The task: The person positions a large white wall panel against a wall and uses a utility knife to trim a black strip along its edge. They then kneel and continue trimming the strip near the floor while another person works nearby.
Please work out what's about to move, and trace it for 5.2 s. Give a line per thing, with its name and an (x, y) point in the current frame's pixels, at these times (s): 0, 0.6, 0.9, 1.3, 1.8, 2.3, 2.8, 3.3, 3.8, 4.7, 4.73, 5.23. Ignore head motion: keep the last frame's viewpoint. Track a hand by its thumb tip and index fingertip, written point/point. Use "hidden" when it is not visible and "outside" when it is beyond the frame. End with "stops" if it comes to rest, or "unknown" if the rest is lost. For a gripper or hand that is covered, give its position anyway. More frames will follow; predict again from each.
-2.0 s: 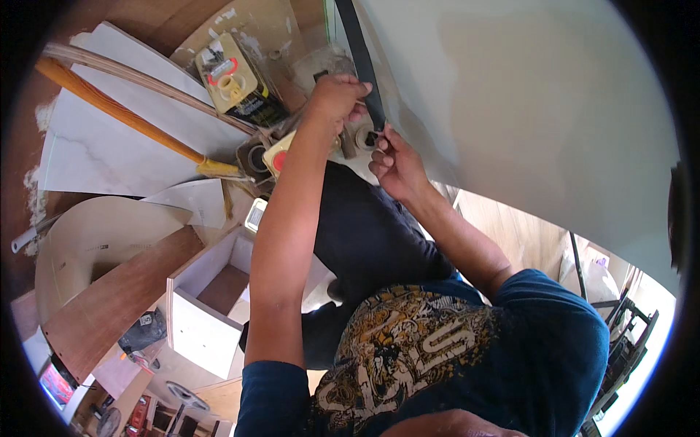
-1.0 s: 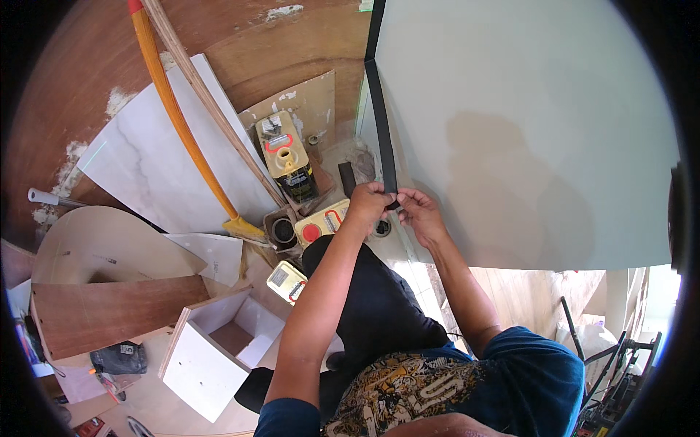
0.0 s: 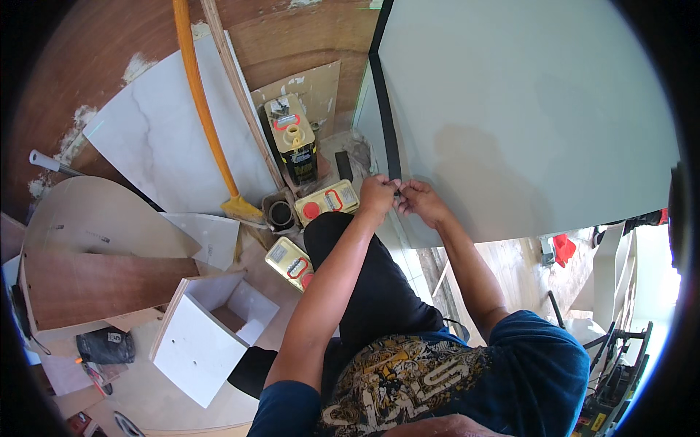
long black edge strip: (383, 94) (380, 103) (379, 86) (403, 98) (397, 102) (392, 121) (393, 140) (381, 120) (373, 110) stops
left hand: (398, 180)/(397, 188) (394, 183)/(390, 189) (397, 185)/(391, 191) (419, 209)/(409, 217) (414, 236)/(404, 238) (404, 225)/(398, 232) (395, 220)/(393, 227) (387, 211)/(388, 212) (290, 245)/(291, 239) (258, 294)/(255, 291) (260, 294)/(256, 292) (265, 304)/(260, 307)
right hand: (401, 185)/(397, 193) (404, 139)/(398, 148) (382, 108)/(383, 118) (407, 118)/(405, 125) (402, 139)/(399, 142) (391, 173)/(392, 176) (394, 208)/(391, 211) (376, 176)/(376, 181) (361, 144)/(359, 148) (357, 133)/(356, 134) (357, 132)/(356, 132) (357, 128)/(355, 127)

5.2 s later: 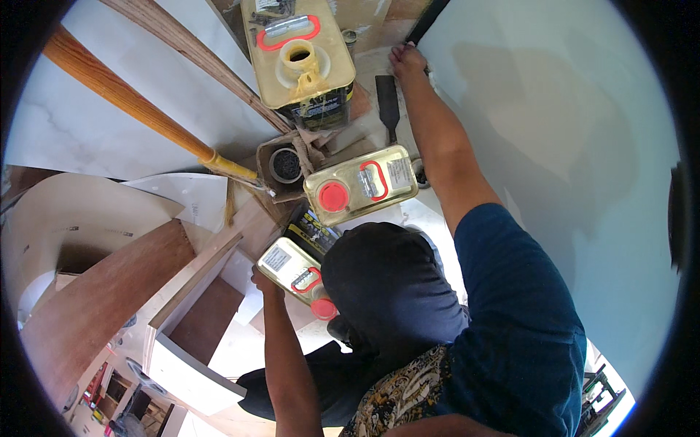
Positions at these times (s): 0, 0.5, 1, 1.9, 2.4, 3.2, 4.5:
long black edge strip: (428, 20) (463, 20) (425, 20) (424, 20) (419, 21) (427, 20) (426, 21)
right hand: (407, 44)/(405, 41) (400, 47)/(402, 43) (395, 51)/(400, 49) (392, 56)/(398, 49) (388, 57)/(397, 50) (396, 55)/(397, 53) (395, 56)/(396, 51)

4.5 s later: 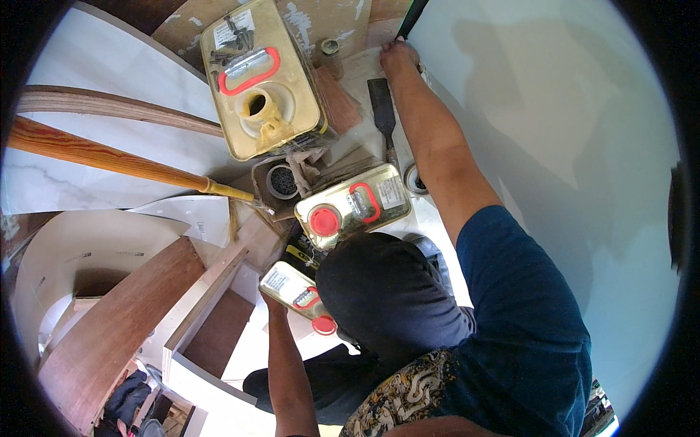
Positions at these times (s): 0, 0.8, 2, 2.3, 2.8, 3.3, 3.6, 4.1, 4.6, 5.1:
long black edge strip: (412, 16) (413, 13) (406, 2) (404, 8) (423, 0) (423, 0) (423, 0) (423, 0) (416, 9) outside
left hand: (271, 274)/(274, 268) (273, 276)/(273, 274) (288, 272)/(278, 274) (285, 273)/(277, 277) (288, 268)/(278, 270) (290, 266)/(277, 263) (292, 263)/(279, 256) (287, 268)/(278, 266) (276, 273)/(274, 266) (279, 256)/(279, 249)
right hand: (386, 53)/(387, 47) (384, 48)/(391, 43) (370, 38)/(373, 33) (374, 44)/(379, 36) (400, 64)/(394, 58) (437, 114)/(431, 104) (443, 220)/(435, 214) (416, 68)/(411, 64) (398, 35)/(397, 33) (420, 26)/(420, 24)

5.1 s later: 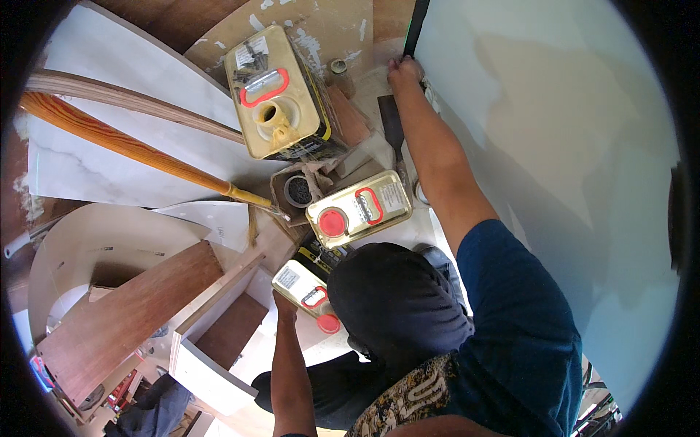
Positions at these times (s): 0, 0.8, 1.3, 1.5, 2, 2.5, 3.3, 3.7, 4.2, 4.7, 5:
long black edge strip: (417, 26) (353, 63) (365, 57) (352, 65) (353, 58) (390, 44) (386, 28) stops
left hand: (286, 298)/(286, 292) (284, 322)/(283, 317) (285, 320)/(282, 315) (283, 322)/(283, 318) (288, 323)/(284, 317) (284, 315)/(282, 310) (291, 314)/(287, 308) (297, 313)/(289, 313) (298, 298)/(293, 294) (291, 306)/(287, 306) (291, 309)/(288, 311)
right hand: (379, 68)/(379, 65) (358, 93)/(356, 91) (355, 87)/(357, 85) (351, 91)/(354, 90) (346, 94)/(355, 88) (359, 86)/(362, 84) (366, 94)/(363, 93) (405, 149)/(400, 145) (456, 266)/(447, 263) (432, 215)/(433, 185) (337, 86)/(362, 62)

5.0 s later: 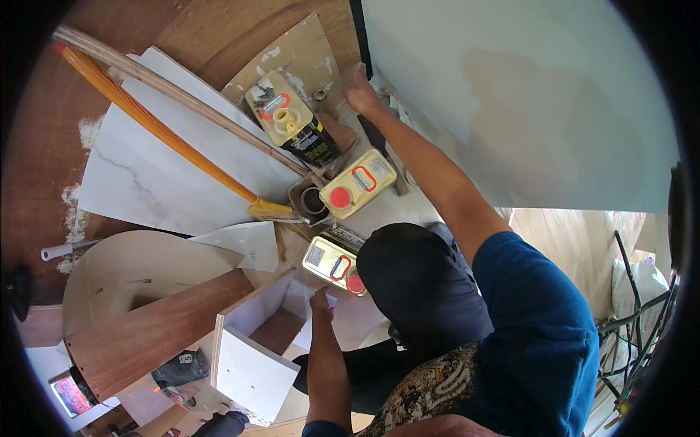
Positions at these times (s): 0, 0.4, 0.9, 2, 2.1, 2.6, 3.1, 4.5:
long black edge strip: (361, 36) (361, 36) (361, 36) (361, 36) (361, 36) (350, 44) (362, 51) (358, 62)
right hand: (345, 85)/(362, 62) (336, 73)/(360, 59) (335, 70)/(360, 57) (337, 75)/(362, 58) (339, 75)/(366, 58) (336, 72)/(366, 57) (353, 86)/(370, 74) (342, 85)/(359, 80)

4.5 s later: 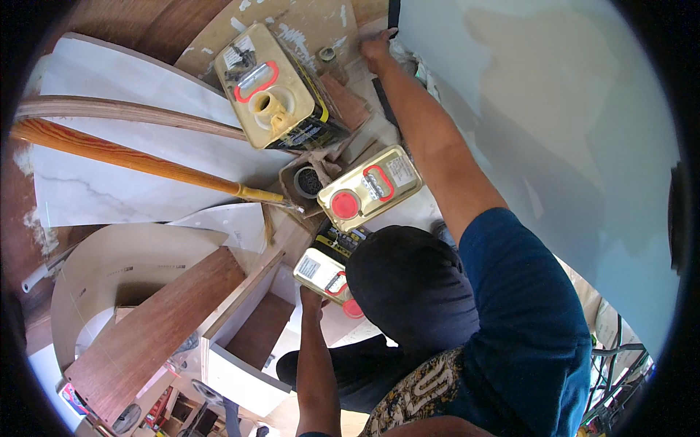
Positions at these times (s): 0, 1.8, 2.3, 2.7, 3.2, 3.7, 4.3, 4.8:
long black edge strip: (394, 15) outside stops
right hand: (361, 37)/(382, 33) (371, 51)/(364, 49) (364, 35)/(370, 32) (368, 9)/(370, 5) (413, 36)/(416, 26) (376, 1)/outside outside outside

